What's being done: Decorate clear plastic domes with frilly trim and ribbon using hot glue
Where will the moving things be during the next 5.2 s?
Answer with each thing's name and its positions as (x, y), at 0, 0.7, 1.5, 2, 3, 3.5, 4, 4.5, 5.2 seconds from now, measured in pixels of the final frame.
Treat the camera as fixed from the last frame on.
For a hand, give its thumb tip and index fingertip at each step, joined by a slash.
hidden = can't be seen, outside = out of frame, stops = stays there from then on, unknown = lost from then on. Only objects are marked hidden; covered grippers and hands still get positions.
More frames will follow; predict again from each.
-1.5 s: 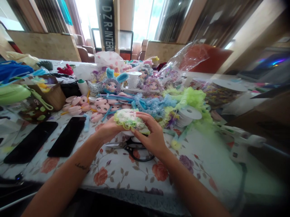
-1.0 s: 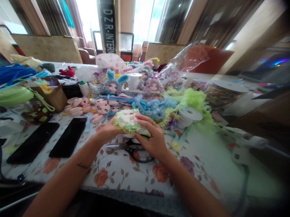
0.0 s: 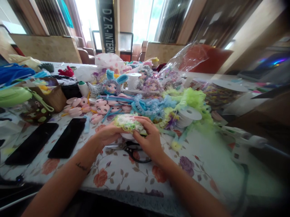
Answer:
left hand: (131, 131)/(134, 118) (131, 131)/(133, 116) (132, 131)/(133, 117) (134, 132)/(133, 122) (132, 125)/(136, 122) (129, 126)/(133, 120) (131, 123)/(137, 122) (132, 124)/(135, 120) (131, 127)/(133, 120)
right hand: (134, 129)/(132, 121) (134, 131)/(131, 122) (134, 133)/(132, 119) (129, 128)/(131, 122) (137, 121)/(138, 121) (134, 126)/(134, 120) (137, 122)/(138, 118) (134, 124)/(136, 118) (134, 127)/(136, 121)

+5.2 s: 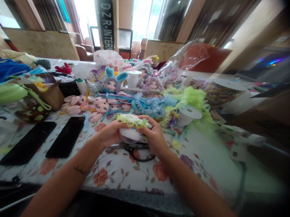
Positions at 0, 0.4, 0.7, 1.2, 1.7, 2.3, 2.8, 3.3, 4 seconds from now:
clear plastic dome with doll face and green frilly trim: (132, 126) (132, 124) (133, 122) (131, 124) (131, 125) (130, 122) (130, 126) (145, 113) (156, 108)
left hand: (132, 126)/(134, 119) (134, 128)/(135, 117) (133, 128)/(134, 110) (129, 138)/(129, 116) (134, 140)/(135, 122) (128, 131)/(126, 125) (128, 137)/(128, 126) (136, 136)/(129, 102) (116, 106)/(118, 107)
right hand: (135, 125)/(136, 119) (134, 126)/(137, 116) (134, 130)/(139, 113) (134, 133)/(141, 112) (135, 134)/(144, 113) (133, 136)/(145, 110) (131, 141)/(140, 112) (149, 118)/(145, 111) (162, 111)/(154, 108)

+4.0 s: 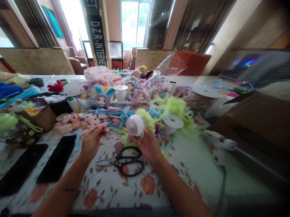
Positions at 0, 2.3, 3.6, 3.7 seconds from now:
clear plastic dome with doll face and green frilly trim: (138, 124) hidden (133, 128) (133, 128)
left hand: (102, 126)/(104, 126) (127, 138)/(128, 148) (105, 131)/(104, 133) (109, 130)/(109, 132)

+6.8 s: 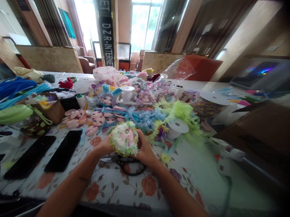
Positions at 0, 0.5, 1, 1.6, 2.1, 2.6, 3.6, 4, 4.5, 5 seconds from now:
clear plastic dome with doll face and green frilly trim: (125, 139) (124, 138) (124, 137) (128, 130) (100, 114) (115, 121) (118, 122) (116, 121) (108, 119) (103, 117)
right hand: (124, 155)/(130, 131) (124, 155)/(130, 130) (126, 151)/(134, 127) (130, 145)/(136, 124) (166, 122)/(164, 123) (178, 103)/(174, 104) (164, 100)/(166, 100) (165, 100)/(166, 101) (158, 102)/(161, 103) (160, 102)/(164, 102)

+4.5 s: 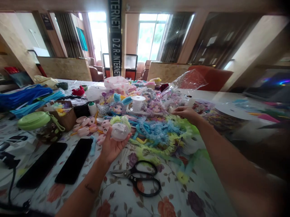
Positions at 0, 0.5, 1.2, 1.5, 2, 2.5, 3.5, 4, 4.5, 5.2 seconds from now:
clear plastic dome with doll face and green frilly trim: (120, 129) (115, 127) (112, 126) (117, 127) (126, 131) (129, 134) (126, 152) (132, 141) (133, 141) (137, 144)
cream pipe cleaner: hidden (181, 113) (182, 80) (210, 92) (219, 130) (177, 155) (203, 188) (189, 183) (161, 185) (158, 186)
left hand: (112, 127)/(122, 125) (104, 126)/(118, 124) (101, 127)/(114, 124) (111, 126)/(119, 123) (129, 139)/(122, 124) (131, 144)/(122, 127) (117, 141)/(122, 143) (127, 138)/(128, 132) (139, 148)/(127, 135) (142, 154)/(132, 138)
right hand: (170, 113)/(174, 114) (173, 114)/(178, 114) (178, 97)/(180, 99) (180, 93)/(180, 95) (175, 117)/(169, 116) (172, 127)/(172, 125) (182, 141)/(180, 142) (176, 144)/(169, 147) (146, 156)/(147, 165) (148, 154)/(147, 163)

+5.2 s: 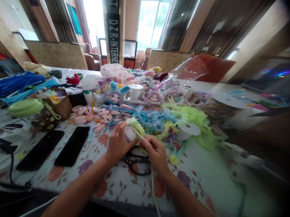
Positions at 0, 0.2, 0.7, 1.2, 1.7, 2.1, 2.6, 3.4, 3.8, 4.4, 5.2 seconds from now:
cream pipe cleaner: (151, 166) (152, 166) (152, 165) (149, 159) (149, 161) (149, 162) (149, 160) (153, 158) (153, 158) (152, 162) (151, 153)
left hand: (138, 139)/(128, 125) (138, 140)/(131, 126) (138, 139)/(131, 125) (137, 135)/(128, 125) (133, 131)/(127, 127) (131, 130)/(130, 129) (128, 128)/(133, 129) (129, 127)/(134, 127) (129, 128)/(135, 130) (131, 133)/(132, 133) (137, 135)/(134, 129)
right hand: (143, 139)/(142, 147) (144, 139)/(143, 147) (143, 138)/(141, 144) (143, 141)/(140, 143) (141, 141)/(141, 148) (141, 139)/(142, 147) (142, 139)/(141, 145) (141, 139)/(145, 144) (141, 138)/(146, 143) (138, 140)/(144, 144) (144, 137)/(146, 138)

